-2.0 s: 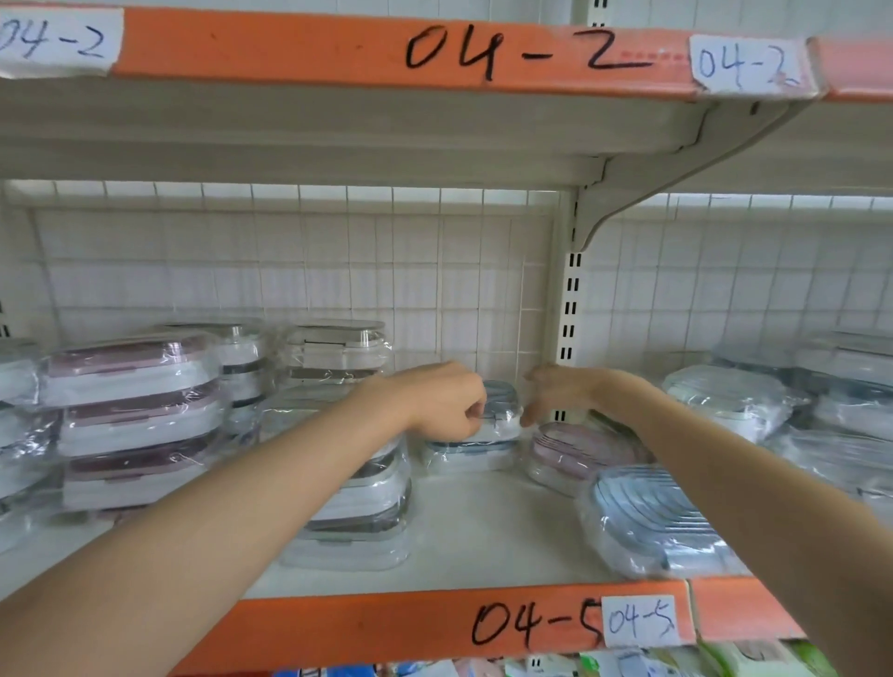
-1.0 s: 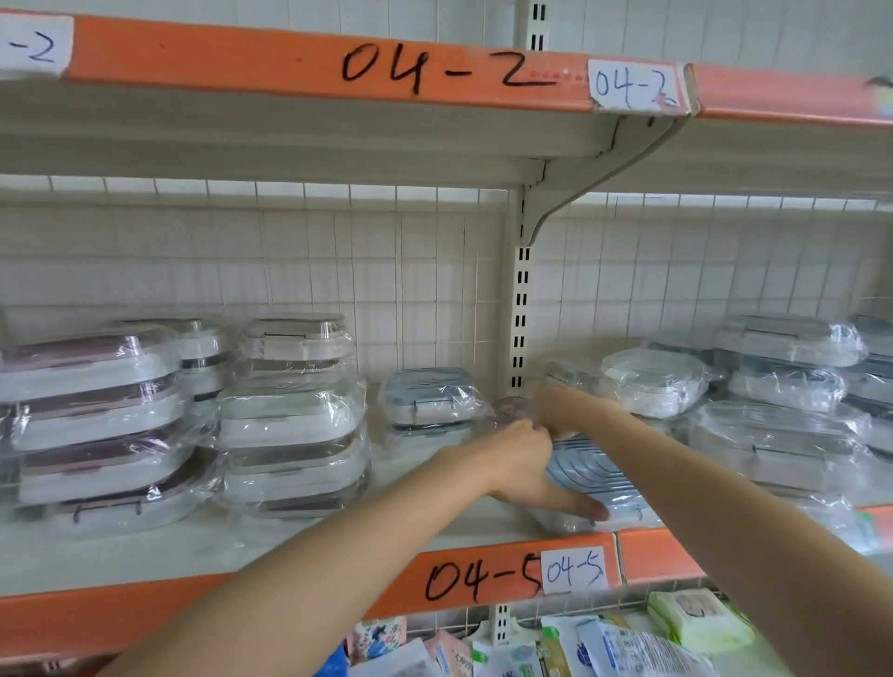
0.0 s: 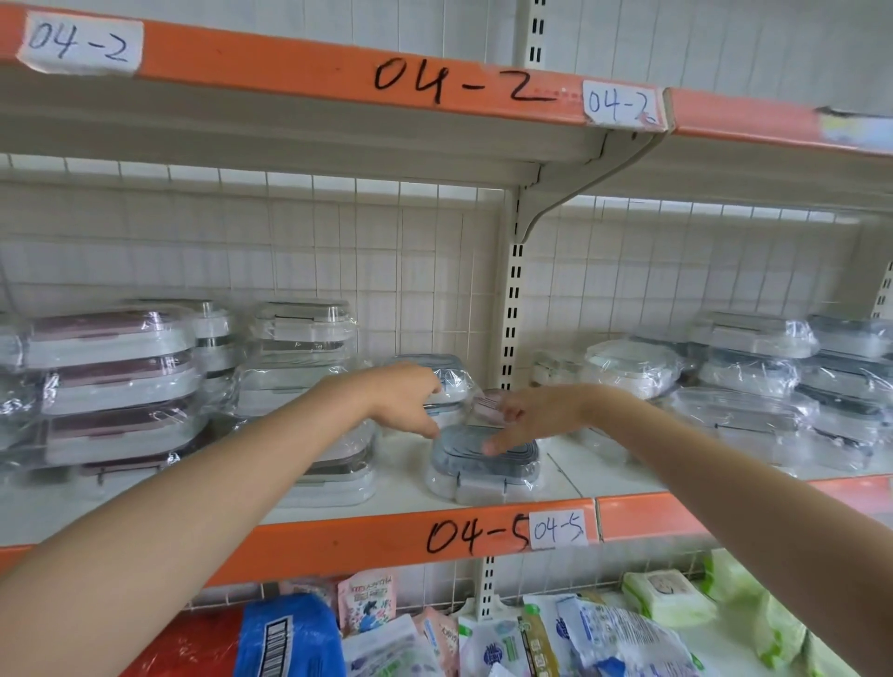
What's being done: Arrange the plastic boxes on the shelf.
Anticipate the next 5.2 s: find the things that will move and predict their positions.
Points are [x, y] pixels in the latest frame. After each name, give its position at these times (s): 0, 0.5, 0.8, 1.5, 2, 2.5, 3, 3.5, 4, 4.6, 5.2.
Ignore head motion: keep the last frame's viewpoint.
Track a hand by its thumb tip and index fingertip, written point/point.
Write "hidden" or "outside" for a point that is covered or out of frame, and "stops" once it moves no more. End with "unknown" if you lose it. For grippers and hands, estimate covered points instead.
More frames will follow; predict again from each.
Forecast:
blue-lidded plastic box: [484, 465] [489, 382] [439, 346] [425, 352] stops
pink-lidded plastic box: [491, 408] [491, 408] [491, 408] [507, 415] [515, 430] [375, 317] [187, 284] [103, 295] [127, 294] stops
left hand: [440, 429]/[423, 409] [423, 419]/[405, 419] [424, 418]/[405, 410] [437, 424]/[417, 415] [434, 393]/[413, 387] [308, 353]/[306, 346] [201, 390]/[223, 366] [154, 395]/[175, 371] [235, 376]/[249, 350] [451, 383]/[430, 381] [660, 369]/[597, 367]
right hand: [473, 452]/[486, 415] [479, 391]/[494, 365] [433, 356]/[455, 324] [478, 416]/[491, 413] [500, 442]/[528, 426] [369, 333]/[402, 319] [162, 293]/[201, 259] [69, 297]/[109, 260] [238, 318]/[264, 284] [508, 354]/[509, 324] [708, 379]/[719, 376]

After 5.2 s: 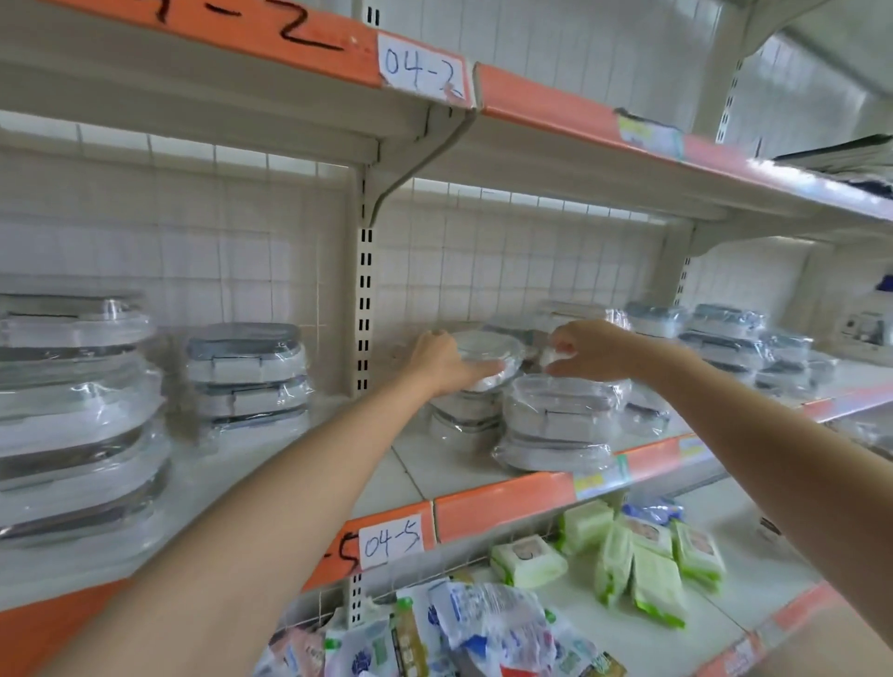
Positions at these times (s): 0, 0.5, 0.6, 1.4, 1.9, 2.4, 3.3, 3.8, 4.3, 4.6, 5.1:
green-lidded plastic box: [481, 359] [457, 347] [436, 357] [335, 468] [288, 484] [276, 488] [276, 486] [270, 488] [270, 496] stops
grey-lidded plastic box: [561, 406] [561, 406] [561, 406] [557, 410] [417, 385] [370, 425] stops
green-lidded plastic box: [469, 402] [469, 402] [469, 402] [469, 402] [469, 402] [469, 402] [469, 402] [464, 393] [488, 348] [519, 349] [557, 382]
green-lidded plastic box: [465, 433] [465, 433] [465, 433] [465, 433] [465, 433] [465, 433] [465, 433] [465, 433] [465, 433] [465, 433] [479, 417]
left hand: [502, 361]/[448, 360] [471, 347]/[418, 347] [444, 353]/[397, 342] [316, 490]/[293, 464] [255, 515]/[266, 432] [236, 524]/[230, 473] [308, 510]/[281, 438] [331, 502]/[305, 435] [408, 437]/[384, 411] [462, 422]/[426, 421] [505, 421]/[450, 411]
right hand: [543, 369]/[553, 365] [545, 378]/[571, 383] [531, 389]/[561, 387] [533, 435]/[536, 354] [376, 410]/[395, 343] [354, 460]/[367, 402] [510, 400]/[467, 349] [486, 415]/[439, 359] [474, 380]/[469, 301] [501, 367]/[519, 310] [530, 403]/[547, 342]

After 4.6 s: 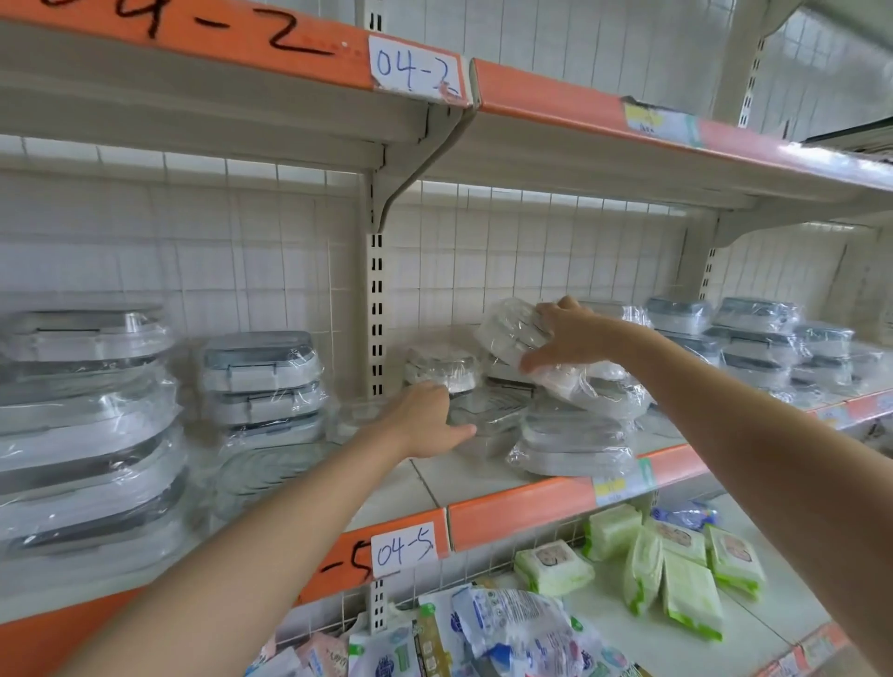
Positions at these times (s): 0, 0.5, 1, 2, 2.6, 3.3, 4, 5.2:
green-lidded plastic box: [530, 349] [572, 381] [556, 376] [297, 395] [282, 411] [273, 413] stops
green-lidded plastic box: [488, 417] [492, 419] [433, 391] [281, 467] stops
grey-lidded plastic box: [575, 442] [575, 442] [575, 442] [575, 442] [575, 442] [575, 442] [559, 431] [415, 403]
left hand: [474, 424]/[438, 424] [519, 423]/[463, 414] [440, 399]/[406, 381] [240, 461]/[201, 402] [340, 400]/[317, 345] [477, 445]/[459, 412] [548, 428]/[501, 413] [375, 385]/[387, 380]
right hand: [513, 368]/[530, 309] [543, 404]/[561, 341] [529, 394]/[552, 358] [277, 431]/[287, 358] [393, 402]/[402, 359] [566, 441]/[562, 383] [585, 441]/[570, 387] [429, 430]/[432, 396]

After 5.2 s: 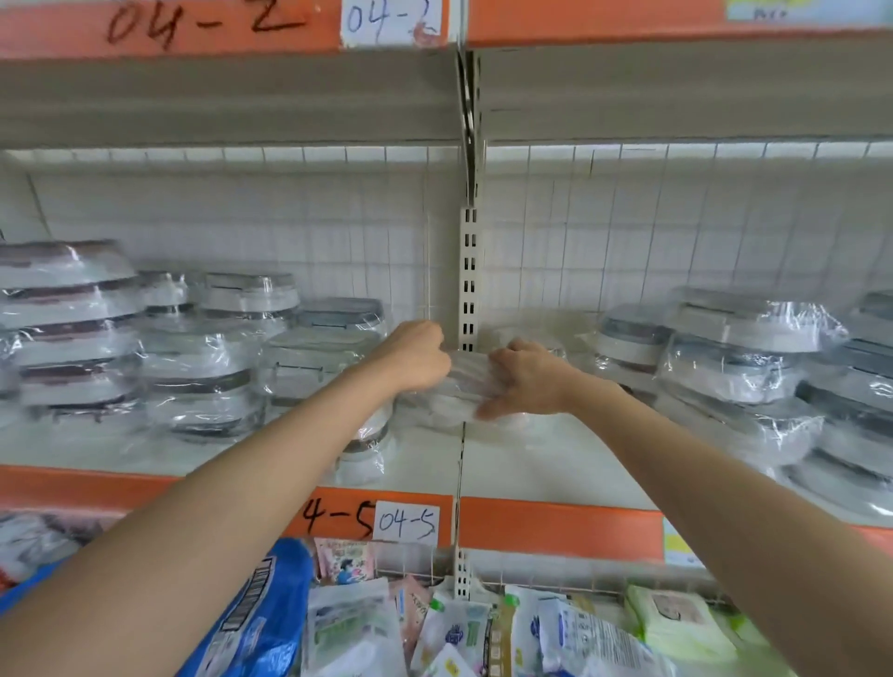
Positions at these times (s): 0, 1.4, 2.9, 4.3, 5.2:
grey-lidded plastic box: [463, 384] [434, 367] [434, 377] stops
small clear-lidded plastic box: [522, 390] [522, 390] [522, 390] [541, 427] [514, 442]
left hand: [422, 358]/[439, 356] [399, 337]/[393, 338] [422, 328]/[409, 318] [555, 445]/[533, 413] [522, 454]/[506, 406]
right hand: [474, 415]/[494, 380] [438, 369]/[454, 340] [482, 329]/[486, 297] [588, 335]/[579, 308] [544, 413]/[531, 408]

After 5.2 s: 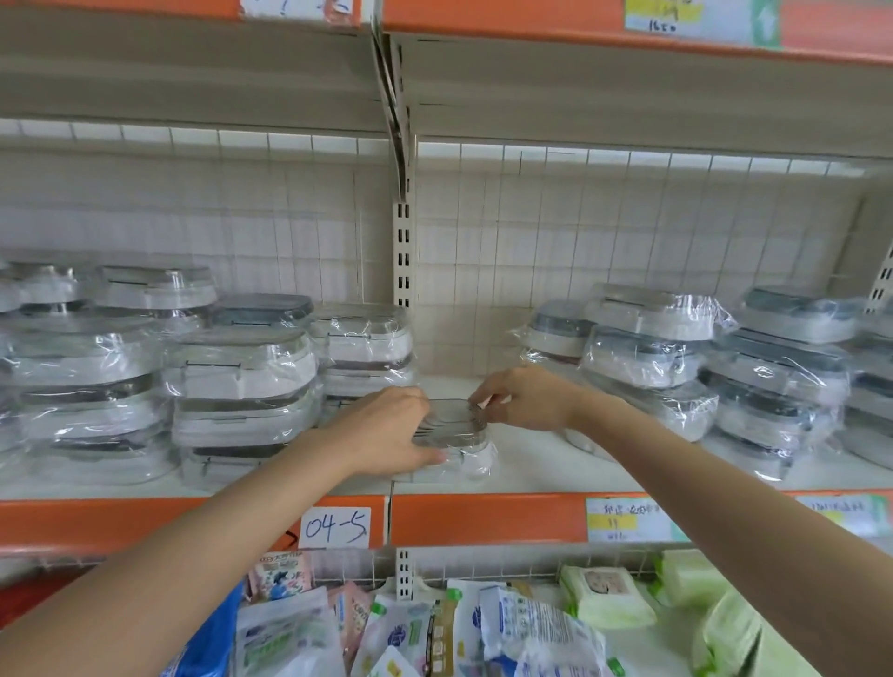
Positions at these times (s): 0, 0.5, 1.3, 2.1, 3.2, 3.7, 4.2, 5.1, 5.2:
small clear-lidded plastic box: [361, 336] [361, 336] [466, 355] [448, 392] [483, 399] [471, 407] stops
small clear-lidded plastic box: [449, 440] [439, 443] [427, 443] [419, 447] [420, 444] [427, 444] [469, 409] [474, 364] [474, 364]
left hand: [456, 451]/[441, 404] [443, 455]/[437, 402] [430, 457]/[425, 401] [417, 467]/[418, 407] [420, 460]/[421, 399] [430, 463]/[429, 401] [395, 387]/[383, 402] [431, 378]/[409, 383] [451, 373]/[426, 378]
right hand: [478, 409]/[467, 404] [411, 342]/[430, 309] [447, 346]/[498, 315] [365, 380]/[385, 331] [452, 404]/[461, 372] [455, 366]/[467, 365] [464, 413]/[481, 386] [461, 333]/[492, 323] [496, 330]/[520, 316]

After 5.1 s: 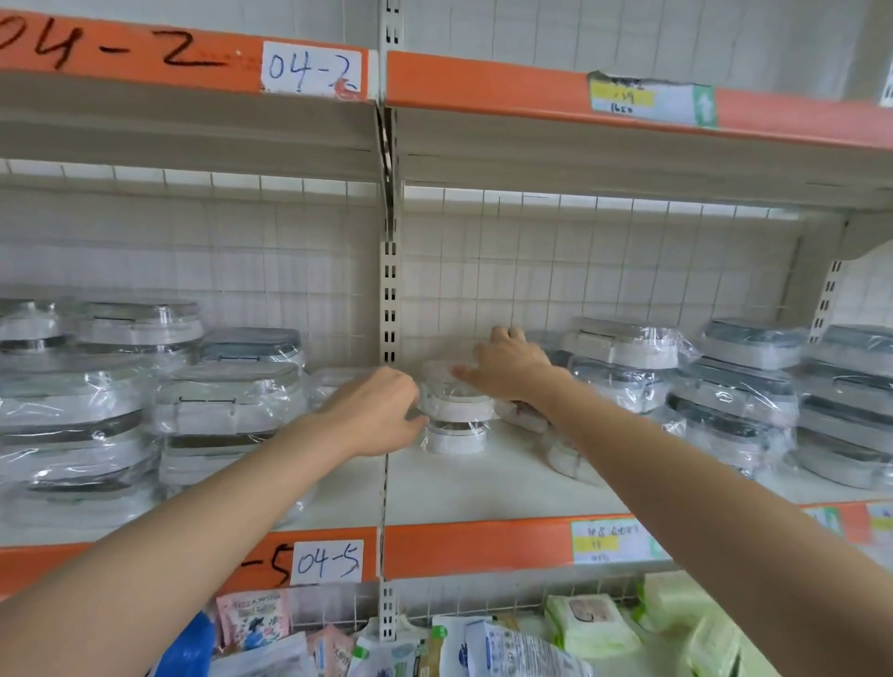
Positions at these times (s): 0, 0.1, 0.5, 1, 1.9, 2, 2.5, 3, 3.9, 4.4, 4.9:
large grey-lidded plastic box: [625, 343] [625, 343] [624, 343] [507, 397] [363, 367] stops
blue-lidded plastic box: [619, 384] [619, 384] [619, 384] [619, 384] [619, 384] [619, 384] [616, 382] [587, 388] [441, 475] [440, 484] [441, 493]
blue-lidded plastic box: [550, 346] [550, 346] [550, 346] [550, 346] [550, 346] [550, 346] [550, 346] [550, 346] [545, 345] [453, 415] [443, 439]
left hand: [423, 409]/[401, 414] [442, 403]/[418, 409] [499, 397]/[476, 405] [422, 413]/[403, 431] [338, 366]/[328, 374] [370, 370]/[365, 373] [600, 373]/[545, 391] [611, 389]/[564, 364] [438, 484]/[422, 427] [417, 465]/[393, 382] [437, 463]/[413, 380]
right hand: [450, 364]/[478, 355] [484, 362]/[505, 348] [600, 336]/[637, 312] [536, 419]/[528, 341] [384, 370]/[398, 328] [425, 375]/[431, 334] [662, 344]/[646, 332] [641, 342]/[639, 338] [515, 342]/[559, 315] [484, 427]/[448, 378] [475, 451]/[423, 400]

